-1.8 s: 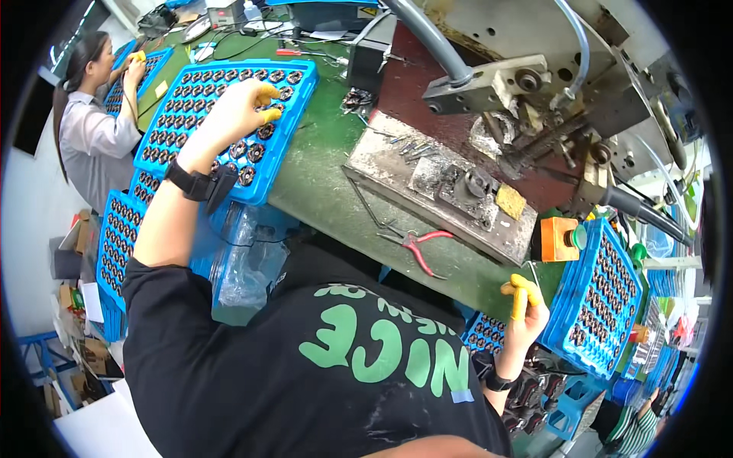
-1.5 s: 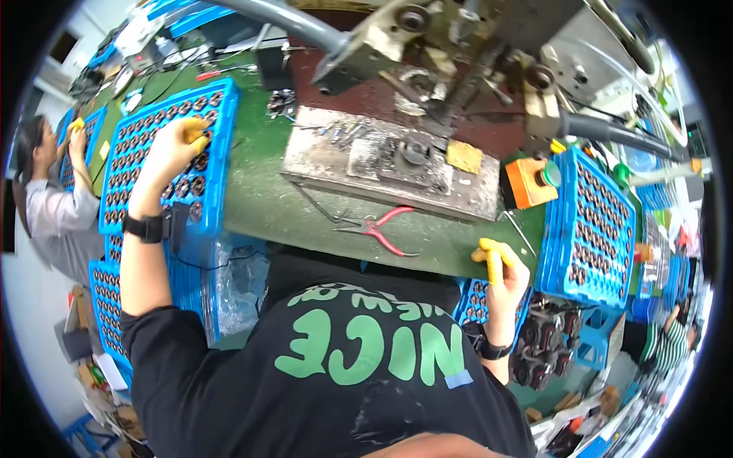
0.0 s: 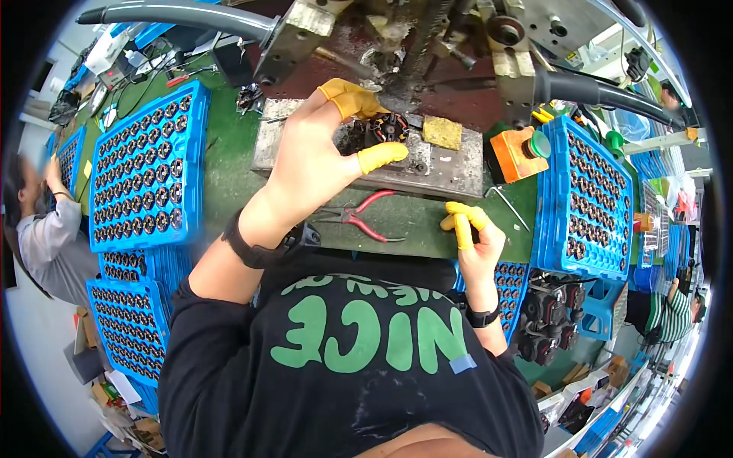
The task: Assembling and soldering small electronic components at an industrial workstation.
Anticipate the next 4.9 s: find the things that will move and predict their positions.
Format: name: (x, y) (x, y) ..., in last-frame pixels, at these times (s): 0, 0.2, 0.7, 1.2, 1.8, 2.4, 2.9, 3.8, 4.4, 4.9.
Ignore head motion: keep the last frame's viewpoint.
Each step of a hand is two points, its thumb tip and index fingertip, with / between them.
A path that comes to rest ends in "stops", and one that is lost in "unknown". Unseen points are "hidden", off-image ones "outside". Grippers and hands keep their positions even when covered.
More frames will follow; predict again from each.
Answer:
small black copper-wound stator: hidden hidden hidden hidden (161, 176) (175, 157) (204, 151) (207, 158) (208, 166) (212, 173)
left hand: (396, 152)/(375, 110) (395, 148)/(363, 101) (379, 145)/(366, 102) (398, 161)/(378, 105) (174, 177)/(167, 161) (176, 169)/(166, 145) (209, 166)/(200, 139) (207, 172)/(201, 148) (208, 180)/(202, 153) (211, 188)/(205, 158)
right hand: (454, 216)/(451, 208) (451, 218)/(448, 210) (448, 219)/(446, 209) (472, 216)/(471, 208) (527, 166)/(545, 142) (464, 211)/(467, 194) (460, 210)/(463, 194) (460, 211)/(464, 195) (438, 173)/(439, 152) (422, 165)/(422, 139)

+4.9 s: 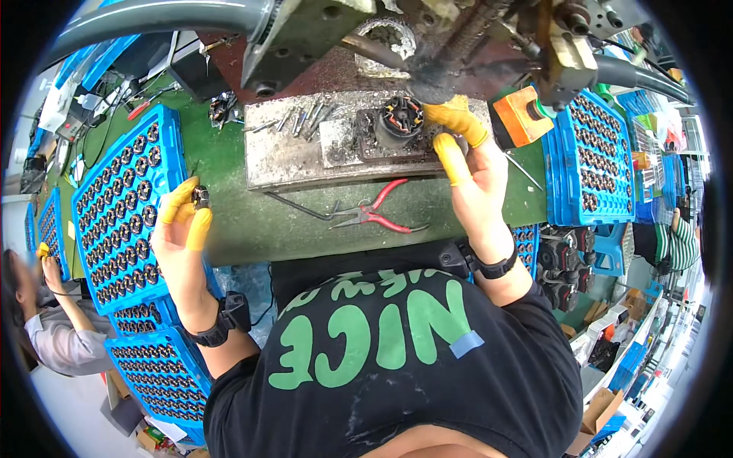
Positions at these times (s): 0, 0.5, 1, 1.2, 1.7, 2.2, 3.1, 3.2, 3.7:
small black copper-wound stator: (402, 116) (413, 111) (500, 172) (510, 171) (511, 168) (543, 168) (535, 176) stops
small black copper-wound stator: (200, 198) (196, 187) (363, 113) (381, 99) (386, 104) (398, 109) stops
left hand: (204, 215)/(188, 183) (214, 201)/(192, 174) (404, 128)/(383, 88) (399, 122)/(370, 82) (403, 129)/(367, 87) unknown
right hand: (437, 142)/(432, 113) (400, 134)/(431, 92) (473, 178)/(503, 155) (482, 175)/(507, 154) (485, 176)/(510, 154) (522, 170)/(541, 153) (514, 181)/(534, 162) stops

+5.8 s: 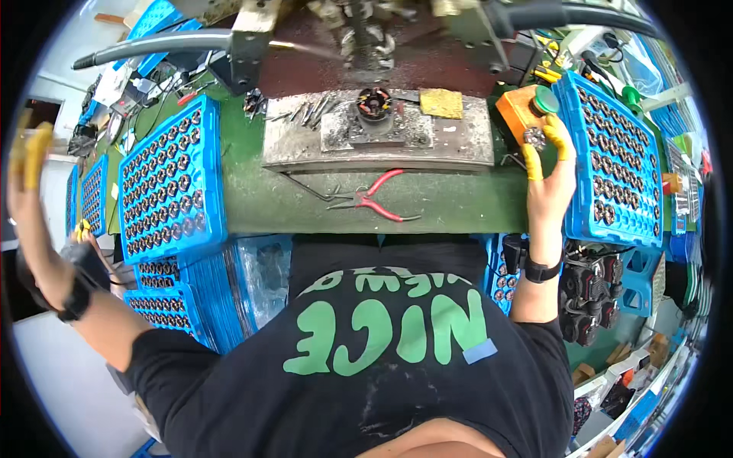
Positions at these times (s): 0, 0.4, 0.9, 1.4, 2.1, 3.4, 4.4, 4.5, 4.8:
small black copper-wound stator: (535, 137) (561, 130) (542, 124) (576, 213) (526, 306) (533, 296) hidden hidden hidden
small black copper-wound stator: (373, 103) (373, 103) (373, 103) (373, 103) (373, 103) hidden (377, 103) (380, 101) (444, 118)
small black copper-wound stator: hidden (176, 210) (187, 204) (166, 193) hidden hidden (226, 159) (233, 153) (360, 104)
right hand: (527, 147)/(550, 127) (551, 136)/(570, 121) (530, 131)/(552, 107) (571, 229)/(590, 197) (527, 308)/(532, 305) (529, 296)/(533, 295) (383, 125)/(402, 87) (375, 129)/(398, 88) (438, 143)/(461, 101)

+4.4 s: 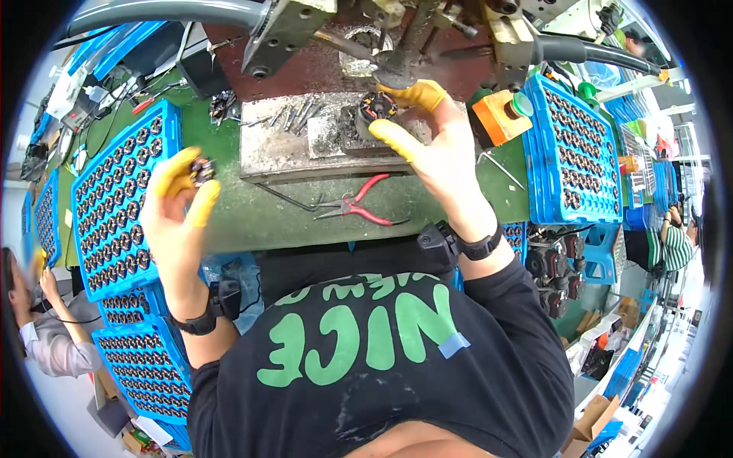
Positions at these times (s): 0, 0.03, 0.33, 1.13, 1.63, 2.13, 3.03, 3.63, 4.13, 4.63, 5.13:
small black copper-wound stator: (378, 108) (380, 105) (447, 124) (495, 161) (526, 130) (521, 131) (601, 154) hidden hidden hidden hidden
small black copper-wound stator: (202, 171) (211, 163) (369, 109) (373, 107) (379, 107) stops
small black copper-wound stator: hidden hidden hidden hidden hidden (136, 236) (124, 217) (131, 211) (132, 187) (171, 183) (178, 186)
left hand: (210, 189)/(190, 154) (221, 183)/(200, 146) (369, 132)/(357, 89) (370, 135)/(353, 91) (379, 133)/(355, 71) (150, 227)/(138, 215) (129, 214)/(121, 199) (141, 209)/(133, 199) (130, 200)/(122, 177) (179, 197)/(163, 173) (184, 200)/(168, 175)
right hand: (379, 130)/(395, 91) (370, 134)/(390, 92) (434, 147)/(455, 107) (483, 180)/(502, 145) (514, 137)/(539, 118) (516, 137)/(534, 115) (595, 156)/(599, 146) (622, 179)/(625, 164) (470, 173)/(473, 160) (466, 171)/(466, 158) (461, 162)/(462, 146)

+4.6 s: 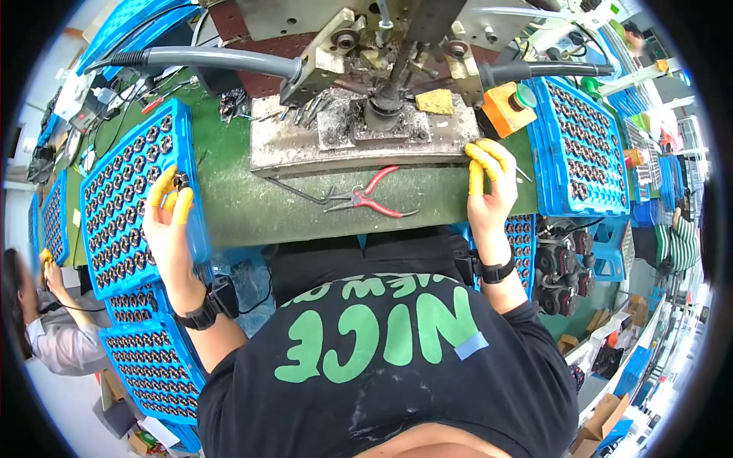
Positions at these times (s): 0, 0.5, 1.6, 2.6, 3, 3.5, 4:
small black copper-wound stator: (384, 106) (384, 106) (484, 136) (522, 118) (553, 129) (619, 141) (612, 129)
small black copper-wound stator: (180, 181) (187, 184) (378, 95) (384, 103) stops
small black copper-wound stator: hidden hidden hidden hidden (142, 190) (132, 185) (112, 202)
left hand: (188, 195)/(172, 171) (193, 197)/(177, 174) (385, 112)/(353, 77) (283, 153)/(265, 116) (152, 188)/(142, 170) (142, 188)/(133, 174) (123, 198)/(110, 185)
right hand: (471, 164)/(471, 150) (466, 154)/(467, 138) (468, 156)/(483, 121) (519, 124)/(534, 105) (554, 140)/(562, 116) (617, 142)/(621, 135) (611, 132)/(612, 122)

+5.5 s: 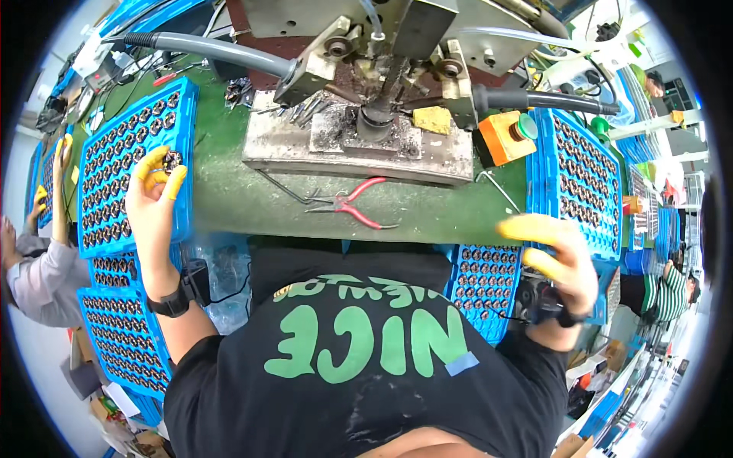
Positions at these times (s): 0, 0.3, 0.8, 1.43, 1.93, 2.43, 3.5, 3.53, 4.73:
small black copper-wound stator: (376, 117) (376, 117) (392, 109) (478, 163) (493, 167) (513, 141) (539, 221) (542, 225) (462, 316)
small black copper-wound stator: (172, 160) (163, 174) (242, 139) (379, 105) (377, 106) (381, 107) (378, 108) (378, 108) hidden
left hand: (180, 174)/(162, 151) (172, 187)/(156, 163) (248, 157)/(237, 120) (378, 128)/(362, 81) (384, 131)/(353, 85) (384, 138)/(357, 86) (155, 203)/(150, 184) (155, 201)/(150, 183) (149, 199)/(144, 180)
right hand: (524, 262)/(511, 233) (416, 143)/(430, 109) (383, 133)/(410, 96) (459, 183)/(488, 151) (473, 182)/(501, 154) (498, 152)/(525, 131) (525, 235)/(546, 203) (527, 239)/(548, 208) (460, 311)/(463, 309)

